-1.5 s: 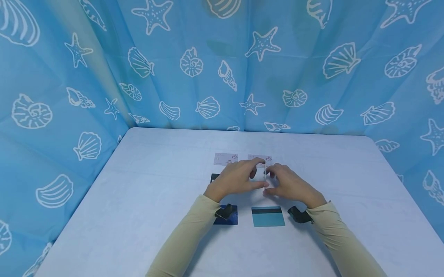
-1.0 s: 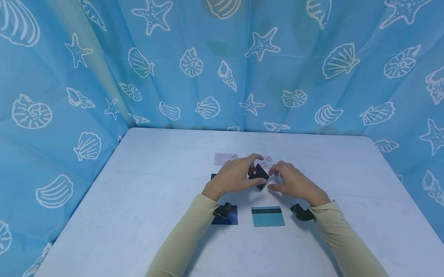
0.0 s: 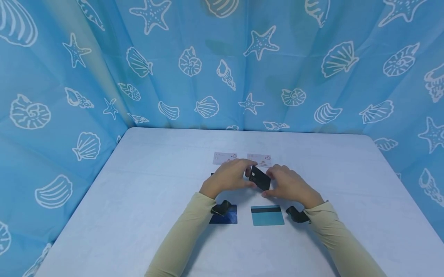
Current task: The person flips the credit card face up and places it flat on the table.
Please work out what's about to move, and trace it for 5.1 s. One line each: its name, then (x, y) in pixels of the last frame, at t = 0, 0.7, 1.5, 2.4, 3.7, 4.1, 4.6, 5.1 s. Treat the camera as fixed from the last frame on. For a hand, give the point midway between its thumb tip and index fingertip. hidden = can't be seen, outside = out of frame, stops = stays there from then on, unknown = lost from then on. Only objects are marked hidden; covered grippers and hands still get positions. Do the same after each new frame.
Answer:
left hand: (258, 174) (255, 175) (254, 179) (253, 181) (254, 180) (251, 172) (247, 163) (240, 174)
right hand: (267, 185) (269, 183) (271, 183) (270, 183) (271, 183) (270, 174) (268, 160) (260, 165)

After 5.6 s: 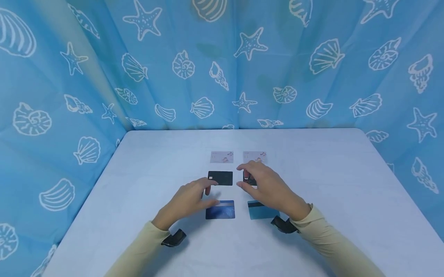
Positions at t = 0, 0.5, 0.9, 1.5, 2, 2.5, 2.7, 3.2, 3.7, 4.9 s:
left hand: (222, 191) (214, 206) (213, 207) (214, 207) (214, 207) (214, 206) (214, 206) (214, 205) (213, 203) (227, 197)
right hand: (240, 176) (233, 193) (232, 202) (235, 208) (234, 208) (234, 207) (234, 208) (234, 208) (233, 204) (232, 200)

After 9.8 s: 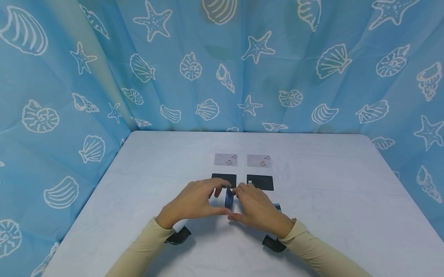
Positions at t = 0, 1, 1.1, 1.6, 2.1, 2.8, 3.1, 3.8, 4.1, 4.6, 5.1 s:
dark blue VIP card: (229, 199) (223, 192) (223, 192) (220, 191) (219, 194) (218, 198) (218, 200) (216, 202) stops
left hand: (234, 197) (223, 192) (222, 192) (219, 192) (217, 195) (216, 200) (216, 201) (215, 204) stops

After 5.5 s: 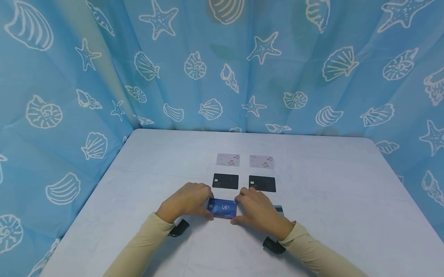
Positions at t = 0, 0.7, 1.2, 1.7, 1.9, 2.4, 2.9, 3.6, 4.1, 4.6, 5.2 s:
dark blue VIP card: (222, 209) (221, 210) (211, 215) stops
teal card with magnetic stripe: (279, 209) (279, 209) (279, 209) (279, 209) (279, 209) (279, 209) (279, 209) (268, 216) stops
left hand: (216, 207) (216, 207) (221, 198) (227, 183) (235, 181) (252, 191) (259, 204) (259, 216) (258, 213) stops
right hand: (237, 209) (237, 208) (239, 201) (254, 185) (262, 184) (274, 192) (277, 206) (280, 213) stops

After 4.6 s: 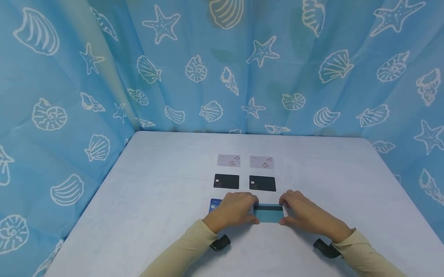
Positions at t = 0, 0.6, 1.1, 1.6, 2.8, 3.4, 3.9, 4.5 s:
teal card with magnetic stripe: (268, 213) (269, 213) (269, 211) (270, 211) (271, 205) stops
left hand: (260, 211) (260, 209) (260, 210) (260, 209) (269, 203) (271, 203) (274, 203) (276, 204)

